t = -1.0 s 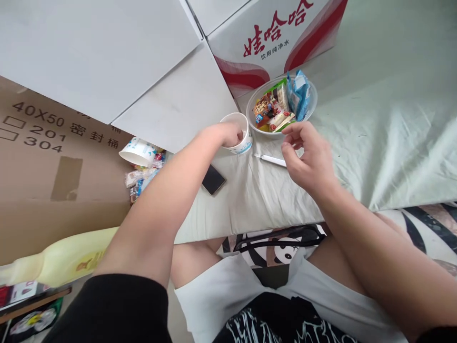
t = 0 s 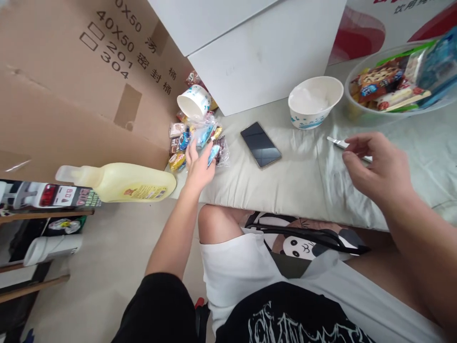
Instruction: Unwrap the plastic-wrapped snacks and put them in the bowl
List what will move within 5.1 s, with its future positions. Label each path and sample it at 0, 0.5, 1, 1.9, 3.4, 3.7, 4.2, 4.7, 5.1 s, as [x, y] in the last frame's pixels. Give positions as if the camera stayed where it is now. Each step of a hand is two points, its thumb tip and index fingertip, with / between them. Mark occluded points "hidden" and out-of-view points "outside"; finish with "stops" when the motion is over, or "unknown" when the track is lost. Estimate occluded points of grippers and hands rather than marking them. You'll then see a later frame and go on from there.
blue snack packets: [213, 153] [254, 174] [317, 171] [291, 164] [296, 165] [301, 166] [308, 174] [314, 176] [345, 158]
clear plastic wrap: [213, 153] [254, 174] [325, 173] [296, 165] [299, 165] [308, 164] [303, 191] [300, 190] [298, 159]
white utility knife: [346, 146] [361, 147] [354, 157] [314, 170] [386, 153] stops
left hand: [216, 162]/[213, 144] [242, 175]/[239, 163] [308, 180]/[310, 182] [289, 171]/[277, 153] [275, 173]/[267, 151] [280, 198]/[283, 197] [294, 182]/[291, 174] [294, 156]/[284, 165] [280, 132]/[281, 150]
right hand: [346, 157]/[344, 148] [367, 157]/[365, 150] [329, 182]/[326, 161] [320, 175]/[310, 170] [321, 175]/[308, 159] [351, 159]/[331, 158] [322, 196]/[311, 200] [308, 193]/[309, 164] [340, 169]/[317, 156]

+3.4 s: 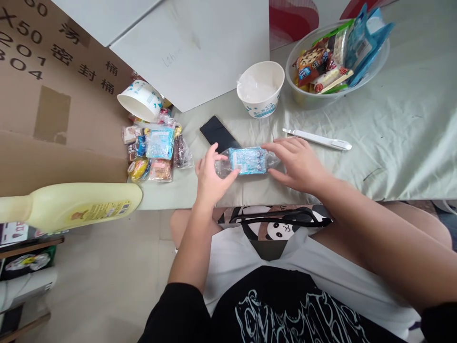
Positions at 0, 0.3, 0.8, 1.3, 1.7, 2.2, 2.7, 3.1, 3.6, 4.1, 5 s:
blue snack packets: [248, 160] [251, 161] [261, 167] [265, 169] [279, 150] [346, 104] [362, 18] [336, 30] [337, 57] stops
clear plastic wrap: [248, 161] [252, 159] [255, 186] [246, 187] [236, 158] [247, 169] [251, 169] [251, 169] [251, 170] [254, 170] [259, 166]
left hand: [232, 170]/[220, 149] [237, 196]/[240, 194] [252, 176]/[249, 168] [241, 153]/[236, 162] [216, 131]/[226, 148] [221, 151]/[220, 160] [225, 158]/[221, 160] [225, 158]/[222, 159] [226, 157]/[222, 159] [218, 150]/[224, 158] [186, 170]/[216, 163]
right hand: [272, 166]/[260, 152] [295, 147]/[280, 148] [275, 186]/[268, 191] [265, 185]/[260, 157] [277, 161]/[261, 149] [324, 119]/[334, 100] [356, 26]/outside [325, 40]/[329, 35] [318, 47]/[326, 24] [274, 116]/[271, 104] [283, 134]/[290, 146]

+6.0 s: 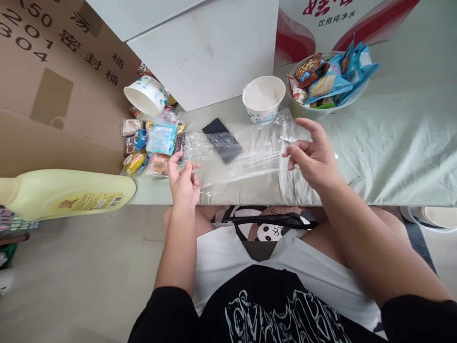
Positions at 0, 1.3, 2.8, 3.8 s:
clear plastic wrap: [239, 155] [241, 155] [265, 164] [253, 174]
left hand: [193, 158]/[184, 155] [199, 171]/[197, 171] [246, 182]/[244, 180] [245, 171]/[243, 168]
right hand: [285, 144]/[294, 124] [292, 154]/[292, 157] [280, 180]/[269, 191] [262, 172]/[262, 169]

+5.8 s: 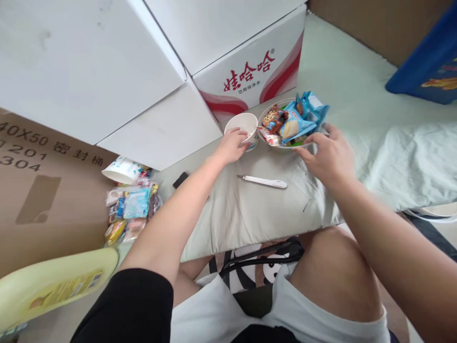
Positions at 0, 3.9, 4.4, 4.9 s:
clear plastic bowl of snacks: [291, 124] hidden [289, 65] [289, 65]
white paper bowl with blue print: [122, 171] [19, 155] [12, 142] [201, 158]
pink plastic bowl: hidden [73, 196] [36, 138] [198, 129]
left hand: [250, 144]/[250, 143] [157, 216]/[164, 216] [154, 212]/[159, 210] [175, 209]/[180, 209]
right hand: [294, 148]/[303, 147] [41, 175]/[47, 177] [23, 162]/[36, 143] [191, 159]/[197, 168]

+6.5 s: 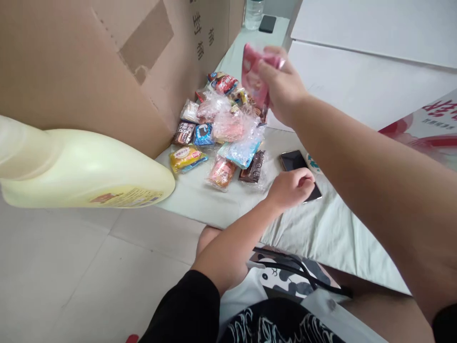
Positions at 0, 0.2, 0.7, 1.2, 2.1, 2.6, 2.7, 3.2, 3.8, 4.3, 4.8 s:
white utility knife: [377, 212] [377, 212] [377, 212] [384, 234] [414, 237] [423, 238] stops
pink wafer packets: [257, 74] [329, 128] [322, 195] [315, 192] [331, 211] [317, 215] [317, 212] [314, 218] [316, 222] outside [390, 170]
clear plastic wrap: [257, 74] [335, 124] [333, 197] [328, 195] [352, 217] [328, 212] [334, 212] [356, 227] [307, 203] [262, 183] [364, 285]
left hand: [310, 182]/[313, 186] [304, 152]/[311, 160] [342, 215]/[335, 185] [328, 207]/[327, 184] [352, 234]/[343, 218] [303, 188]/[307, 182] [297, 186]/[302, 178] [327, 209]/[321, 215] unknown
right hand: [256, 64]/[258, 55] [313, 150]/[328, 117] [408, 231]/[416, 217] [403, 255]/[390, 258] [430, 258]/[423, 247] [393, 249]/[381, 248] [421, 256]/[406, 251] [395, 243]/[391, 236] [401, 238]/[342, 214] outside [377, 290]/[354, 233]

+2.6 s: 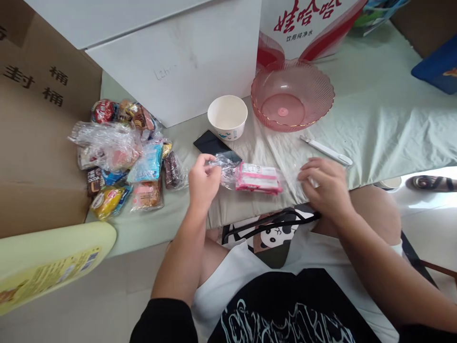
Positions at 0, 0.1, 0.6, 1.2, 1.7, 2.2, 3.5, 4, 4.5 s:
pink wafer packets: [258, 178] [257, 175] [257, 183] [258, 185] [334, 84] [286, 106] stops
clear plastic wrap: [250, 176] [253, 174] [271, 176] [217, 184] [166, 193] [241, 240] [258, 158] [263, 228] [271, 177]
left hand: [217, 170]/[218, 163] [211, 172]/[210, 162] [237, 178]/[237, 186] unknown
right hand: [302, 177]/[295, 182] [320, 170]/[311, 172] [301, 171]/[298, 167] [287, 170]/[253, 173] [304, 108]/[308, 104] [256, 235]/[236, 195] [307, 158]/[307, 161] [290, 200]/[267, 183] [272, 176]/[273, 178]

